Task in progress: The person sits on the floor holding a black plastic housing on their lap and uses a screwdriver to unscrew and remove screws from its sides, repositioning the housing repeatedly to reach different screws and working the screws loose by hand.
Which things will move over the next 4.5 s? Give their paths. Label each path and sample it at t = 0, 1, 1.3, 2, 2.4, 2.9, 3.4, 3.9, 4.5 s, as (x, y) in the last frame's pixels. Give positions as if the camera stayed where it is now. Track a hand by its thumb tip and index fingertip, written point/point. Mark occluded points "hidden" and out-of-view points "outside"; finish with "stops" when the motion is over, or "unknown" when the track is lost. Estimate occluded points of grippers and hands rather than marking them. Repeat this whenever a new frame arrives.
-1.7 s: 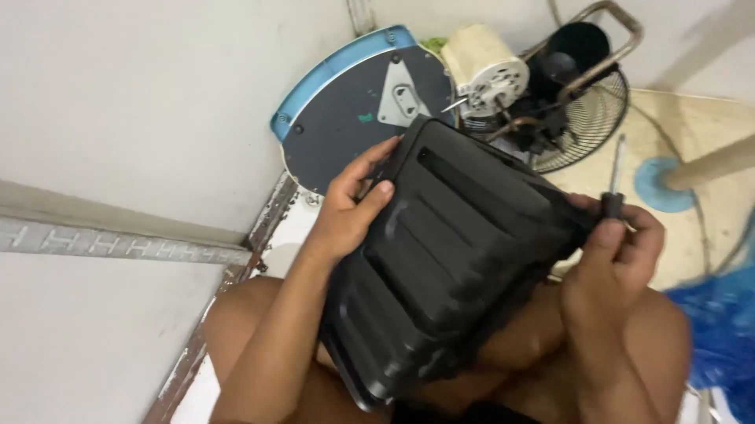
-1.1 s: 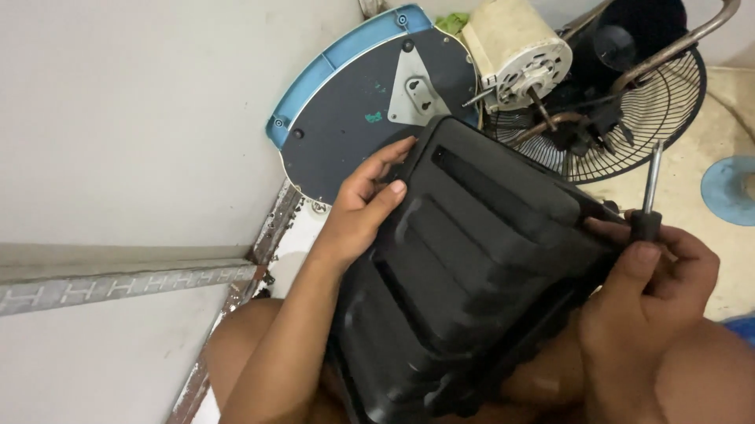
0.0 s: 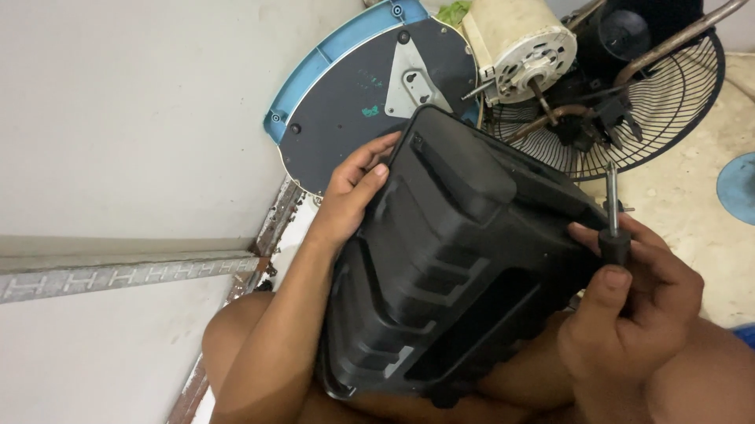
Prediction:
black ribbed plastic housing: (451, 259) (460, 244) (455, 243) (459, 244) (458, 247) (456, 250) (454, 253) (450, 265) (448, 261)
black-handled screwdriver: (613, 236) (467, 291) (419, 289) (406, 283) (393, 278) (377, 275) (382, 273) (400, 289) (391, 284)
left hand: (385, 169)/(397, 137) (385, 184)/(398, 165) (382, 186)/(395, 165) (386, 191)/(401, 166) (384, 192)/(401, 167) (380, 193)/(404, 176) (378, 198)/(400, 173) (379, 209)/(396, 183) (375, 208)/(391, 183)
right hand: (611, 271)/(640, 248) (490, 345)/(492, 298) (438, 329)/(447, 294) (417, 305)/(433, 282) (412, 292)/(427, 306) (407, 302)/(409, 310) (399, 299)/(429, 295) (402, 306)/(451, 319) (400, 292)/(445, 324)

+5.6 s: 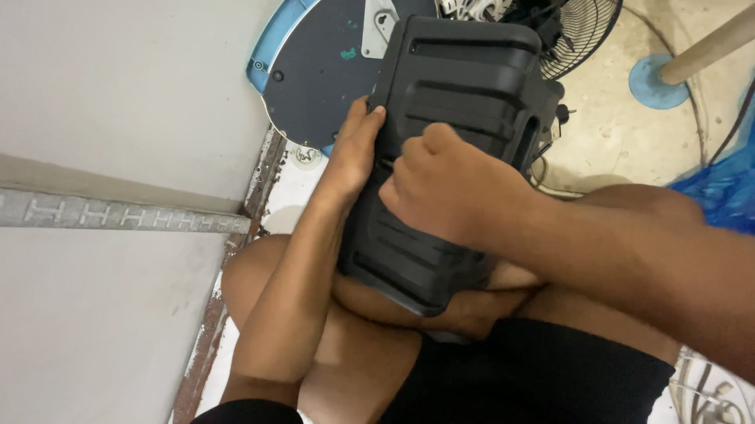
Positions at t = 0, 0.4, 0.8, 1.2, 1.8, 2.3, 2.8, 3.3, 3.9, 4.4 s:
black-handled screwdriver: (391, 166) (386, 164) (403, 168) (425, 171) (511, 214) (447, 202) (407, 167) (402, 165) (395, 162) (393, 160)
left hand: (374, 114)/(386, 101) (393, 107)/(383, 97) (397, 104)/(385, 95) (383, 113)/(390, 106) (382, 110)/(388, 99) (384, 114)/(390, 99) (384, 114)/(382, 100) (391, 99)/(377, 90) (398, 103)/(388, 88) (386, 95)/(373, 89)
right hand: (412, 181)/(418, 183) (438, 169)/(427, 171) (417, 146)/(430, 173) (439, 179)/(454, 169) (529, 241)/(517, 215) (462, 222)/(472, 203) (438, 188)/(433, 158) (415, 170)/(426, 168) (425, 146)/(440, 170) (416, 172)/(429, 178)

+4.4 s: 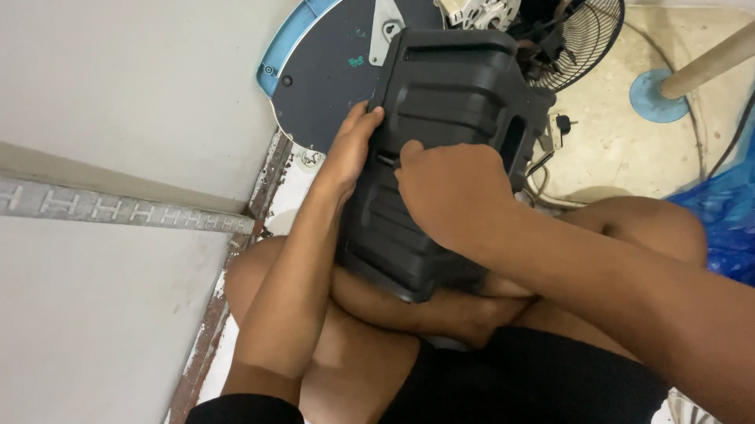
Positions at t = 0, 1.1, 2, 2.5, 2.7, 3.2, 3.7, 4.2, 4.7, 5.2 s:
black ribbed plastic housing: (439, 160) (437, 161) (434, 160) (432, 159) (433, 158) (433, 158) (434, 160) (478, 177) (482, 198) (476, 160)
black-handled screwdriver: (394, 161) (394, 162) (387, 157) (383, 155) (381, 158) (385, 154) (388, 150) outside (665, 128) (614, 74)
left hand: (388, 100)/(376, 94) (385, 102)/(371, 98) (374, 109)/(374, 100) (381, 105)/(375, 96) (377, 105)/(371, 99) (377, 102)/(368, 96) (379, 107)/(365, 101) (413, 125)/(411, 101) (486, 140)/(473, 93) (435, 208)/(386, 135)
right hand: (416, 174)/(428, 181) (407, 161)/(423, 174) (407, 159)/(417, 178) (418, 160)/(421, 163) (404, 155)/(421, 178) (394, 150)/(401, 180) (426, 141)/(425, 141) (712, 139)/(742, 111) (631, 136)/(628, 112) (582, 87)/(578, 73)

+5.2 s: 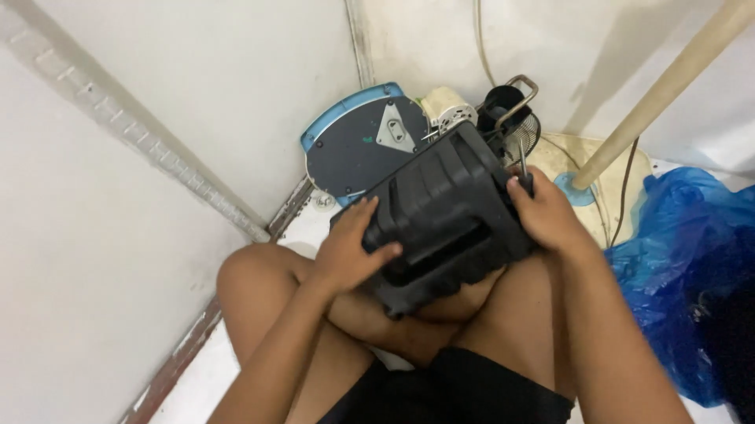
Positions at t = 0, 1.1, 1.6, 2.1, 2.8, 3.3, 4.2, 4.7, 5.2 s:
black ribbed plastic housing: (436, 221) (411, 223) (405, 217) (417, 268) (426, 284) (423, 256) (395, 203) (387, 201) (383, 201)
black-handled screwdriver: (525, 177) (474, 182) (476, 172) (509, 315) (460, 395) (530, 325) (409, 247) (397, 251) (396, 253)
left hand: (404, 248)/(375, 197) (376, 230)/(338, 202) (353, 230)/(319, 206) (336, 231)/(342, 183) (397, 232)/(400, 207) (461, 295)/(416, 238) (397, 163)/(369, 162) (391, 162)/(366, 163) (390, 158)/(369, 163)
right hand: (505, 181)/(505, 175) (461, 186)/(465, 191) (457, 187)/(464, 197) (482, 326)/(478, 299) (443, 413)/(426, 373) (515, 330)/(515, 318) (407, 225)/(392, 222) (390, 234)/(383, 226) (390, 233)/(385, 232)

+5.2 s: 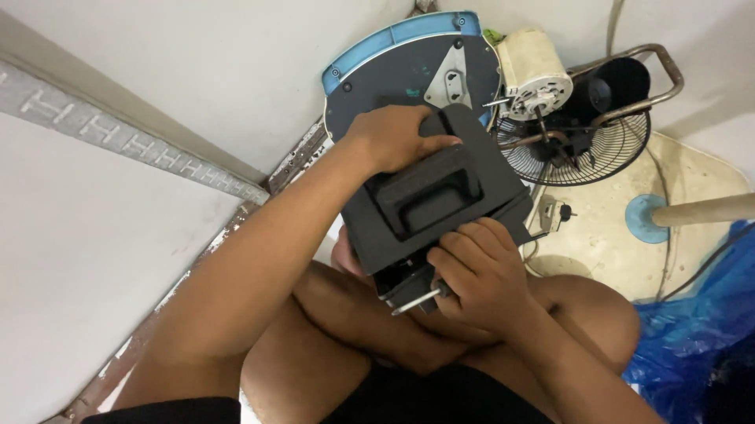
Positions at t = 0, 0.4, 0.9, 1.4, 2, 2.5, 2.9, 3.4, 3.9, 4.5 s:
black ribbed plastic housing: (434, 200) (440, 206) (477, 211) (500, 213) (488, 222) (457, 242) (418, 240) (429, 229) (423, 273) (370, 293)
black-handled screwdriver: (434, 293) (441, 306) (499, 312) (572, 291) (585, 338) (507, 395) (544, 330) (521, 315) (517, 325) (512, 360)
left hand: (460, 138)/(426, 122) (471, 146)/(438, 137) (548, 171)/(495, 141) (594, 162)/(534, 139) (571, 156)/(539, 140) (529, 265)/(509, 213) (444, 315)/(446, 244) (461, 304)/(459, 229) (447, 420)/(454, 367) outside
right hand: (435, 269)/(427, 254) (440, 275)/(428, 264) (482, 287)/(484, 274) (545, 276)/(541, 264) (552, 313)/(554, 304) (489, 353)/(487, 343) (527, 328)/(535, 302) (510, 317)/(509, 315) (508, 330)/(490, 316) (469, 361)/(497, 364)

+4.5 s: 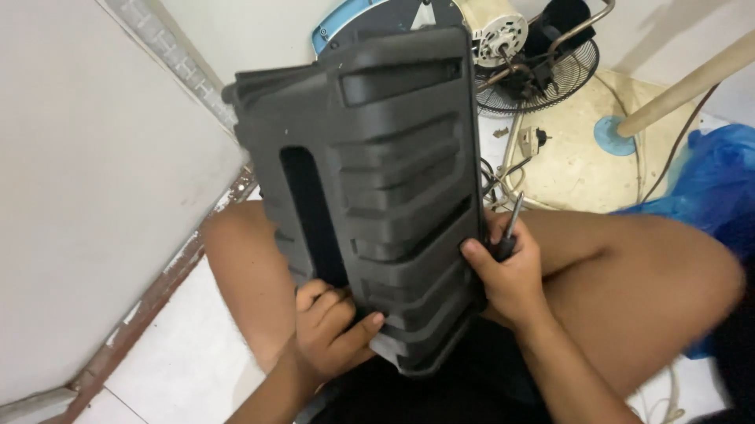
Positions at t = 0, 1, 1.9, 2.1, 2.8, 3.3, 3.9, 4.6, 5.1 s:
black ribbed plastic housing: (372, 194) (362, 119) (367, 131) (362, 137) (355, 137) stops
black-handled screwdriver: (507, 239) (430, 136) (462, 209) (455, 223) (440, 219) (433, 219) (427, 213) stops
left hand: (386, 321)/(381, 310) (382, 200)/(380, 186) (385, 228)/(396, 183) (382, 233)/(395, 187) (380, 227)/(392, 183) (379, 228)/(392, 179) (382, 222)/(393, 179) stops
right hand: (470, 248)/(495, 248) (444, 46)/(426, 63) (462, 218)/(457, 205) (461, 224)/(452, 219) (431, 222)/(437, 212) (425, 221)/(434, 214) (420, 216)/(430, 212) (426, 225)/(441, 223) (421, 229)/(432, 219)

